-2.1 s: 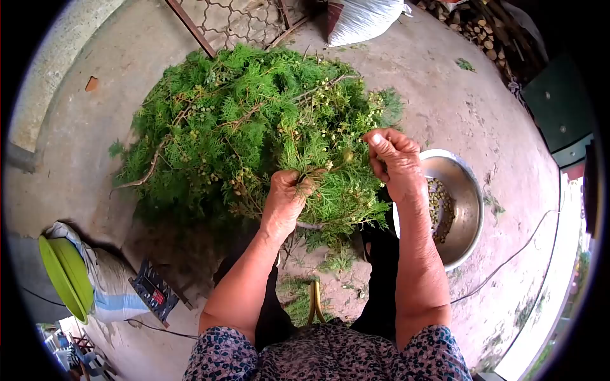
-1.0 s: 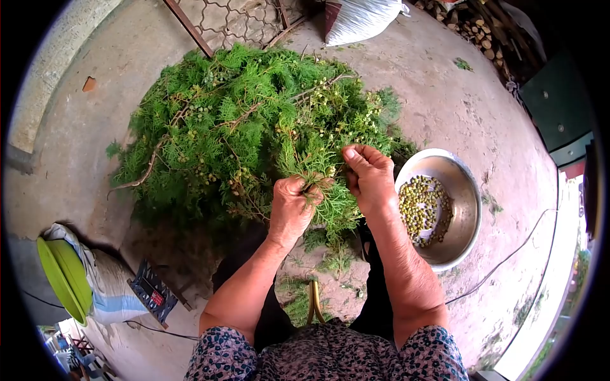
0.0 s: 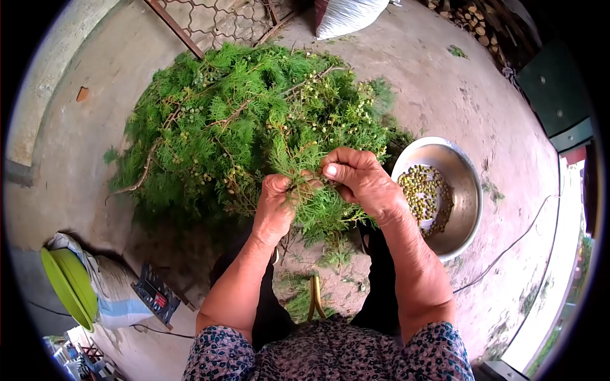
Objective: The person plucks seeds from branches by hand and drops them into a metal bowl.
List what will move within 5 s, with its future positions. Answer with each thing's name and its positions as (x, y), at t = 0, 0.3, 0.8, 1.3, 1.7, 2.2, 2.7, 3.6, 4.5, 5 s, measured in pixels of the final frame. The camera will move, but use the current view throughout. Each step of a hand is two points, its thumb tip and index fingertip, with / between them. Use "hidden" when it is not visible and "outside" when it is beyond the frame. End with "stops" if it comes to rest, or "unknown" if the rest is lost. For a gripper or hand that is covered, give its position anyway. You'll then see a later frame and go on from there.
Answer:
green cypress branch with seed cones: (313, 189) (317, 189) (303, 184) (309, 193) (304, 199) (296, 198) (304, 193) (317, 186) (319, 188) (314, 184)
left hand: (310, 186)/(313, 181) (296, 186)/(301, 177) (272, 161)/(285, 154) (262, 157)/(291, 164) (248, 166)/(272, 180) (232, 154)/(215, 143) (304, 182)/(299, 187) (317, 177)/(320, 170) (323, 178)/(327, 180) (314, 166)/(313, 156)
right hand: (325, 169)/(325, 175) (371, 136)/(365, 147) (440, 199)/(457, 191) (381, 170)/(376, 168) (350, 192)/(356, 197) (336, 206)/(339, 199) (329, 203)/(328, 194) (346, 176)/(345, 159) (337, 159)/(329, 164) (320, 173)/(320, 169)

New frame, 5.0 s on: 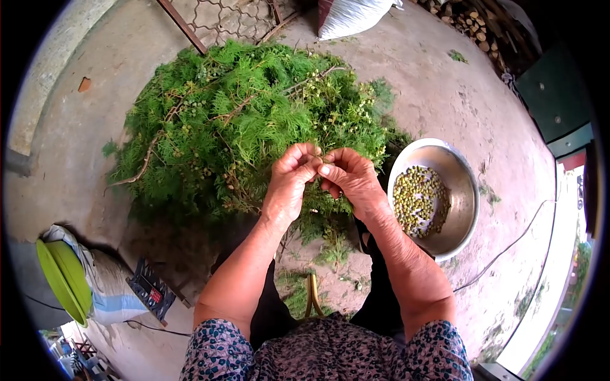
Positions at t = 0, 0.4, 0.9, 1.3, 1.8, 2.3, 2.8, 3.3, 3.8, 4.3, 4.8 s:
green cypress branch with seed cones: (317, 176) (319, 178) (321, 173) (326, 171) (341, 176) (352, 176) (346, 178) (343, 179) (330, 181) (328, 181) (332, 176)
left hand: (318, 159)/(318, 149) (315, 158)/(313, 145) (310, 153)/(312, 152) (325, 169)/(320, 170) (339, 164)/(341, 166) (346, 167)/(345, 168) (340, 174)/(342, 168) (342, 180)/(341, 173) (335, 181)/(334, 179) (336, 179)/(336, 174) (334, 166)/(334, 168)
right hand: (324, 165)/(324, 161) (350, 144)/(342, 150) (332, 180)/(335, 186) (336, 178)/(327, 171) (346, 177)/(350, 180) (365, 167)/(364, 153) (378, 154)/(379, 147) (396, 137)/(389, 143) (339, 172)/(339, 169) (336, 173)/(338, 171) (375, 135)/(368, 142)

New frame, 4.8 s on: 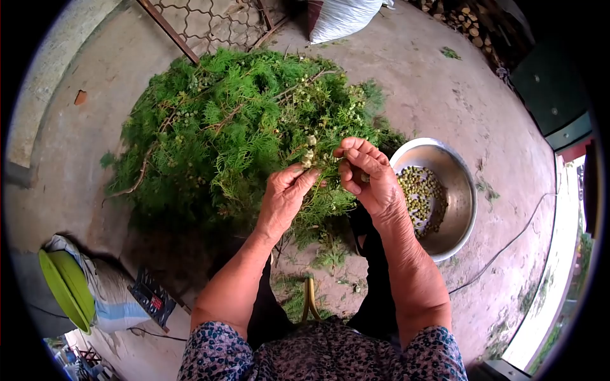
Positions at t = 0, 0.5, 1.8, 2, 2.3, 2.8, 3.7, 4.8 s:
green cypress branch with seed cones: (316, 183) (319, 183) (321, 190) (320, 190) (316, 189) (315, 195) (303, 198) (304, 192)
left hand: (318, 173)/(318, 174) (323, 173)/(323, 167) (325, 186)/(329, 179) (323, 186)/(327, 181) (319, 175)/(320, 178) (316, 172)/(317, 167) (294, 178)/(299, 174) (300, 172)/(296, 163)
right hand: (357, 140)/(350, 147) (329, 162)/(332, 164) (341, 148)/(335, 171) (361, 137)/(351, 153) (327, 172)/(326, 162) (329, 160)/(325, 164) (308, 177)/(313, 173) (442, 168)/(433, 160)

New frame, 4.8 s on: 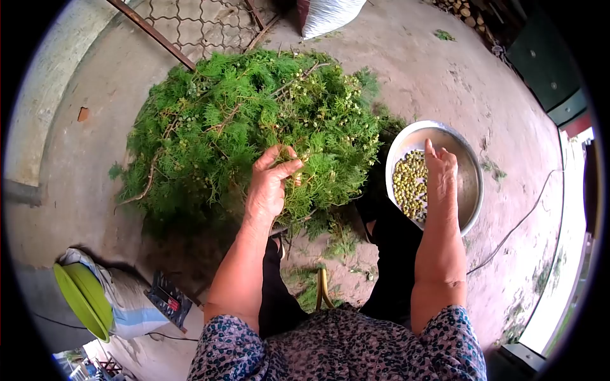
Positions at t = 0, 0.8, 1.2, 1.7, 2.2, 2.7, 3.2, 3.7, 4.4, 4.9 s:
green cypress branch with seed cones: (303, 179) (304, 180) (296, 184) (296, 186) (284, 179) (298, 183) (305, 181) (295, 177) stops
left hand: (297, 161)/(293, 152) (293, 161)/(289, 150) (262, 153)/(268, 155) (271, 157)/(279, 160) (258, 151)/(248, 144) (308, 176)/(316, 155) (312, 167)/(315, 166) (298, 158)/(301, 160) (275, 151)/(278, 155) (282, 152)/(289, 154)
right hand: (442, 148)/(433, 141) (367, 140)/(366, 132) (409, 143)/(405, 139) (316, 180)/(311, 164) (319, 155)/(310, 161) (317, 159)/(306, 165) (317, 153)/(313, 161) (304, 164)/(304, 160) (407, 149)/(404, 140) (322, 177)/(317, 171)

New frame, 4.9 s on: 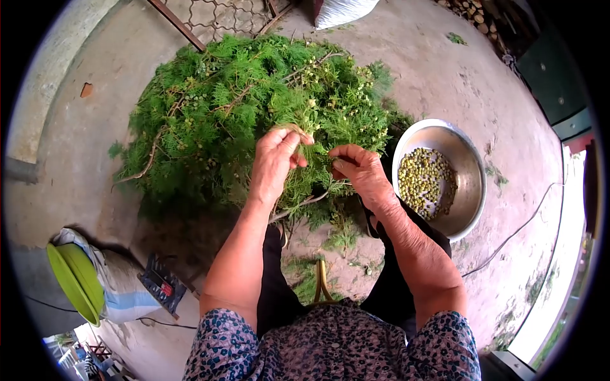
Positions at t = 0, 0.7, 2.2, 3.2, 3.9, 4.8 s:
left hand: (297, 132)/(305, 135) (326, 162)/(314, 165) (304, 147)/(307, 144) (315, 145)/(314, 140) (316, 149)/(316, 142) (318, 146)/(320, 139)
right hand: (336, 162)/(331, 156) (334, 150)/(328, 146) (318, 167)/(321, 162) (338, 137)/(341, 130) (355, 124)/(355, 114) (326, 138)/(327, 138)

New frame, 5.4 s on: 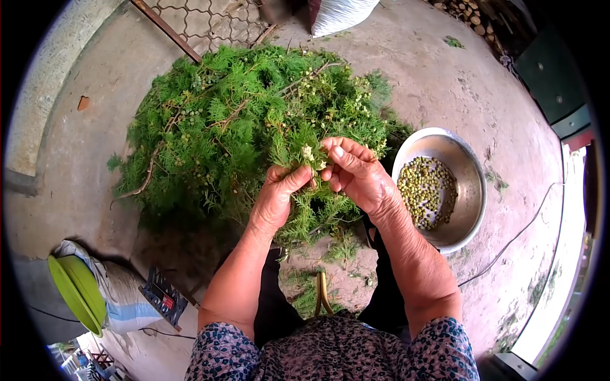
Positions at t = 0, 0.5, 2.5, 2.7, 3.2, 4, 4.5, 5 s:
green cypress branch with seed cones: (308, 185) (312, 187) (325, 192) (324, 194) (327, 194) (317, 195) (308, 197) (310, 198)
left hand: (308, 169)/(319, 167) (305, 166)/(316, 171) (323, 167)/(331, 179) (323, 167)/(335, 177) (339, 176)/(344, 186) (330, 180)/(332, 191) (303, 161)/(317, 171) (282, 155)/(293, 159)
right hand: (336, 148)/(325, 146) (356, 133)/(347, 142) (446, 150)/(446, 152) (452, 167)/(470, 162) (385, 147)/(378, 133) (336, 169)/(333, 165) (414, 146)/(409, 147) (357, 193)/(352, 168)

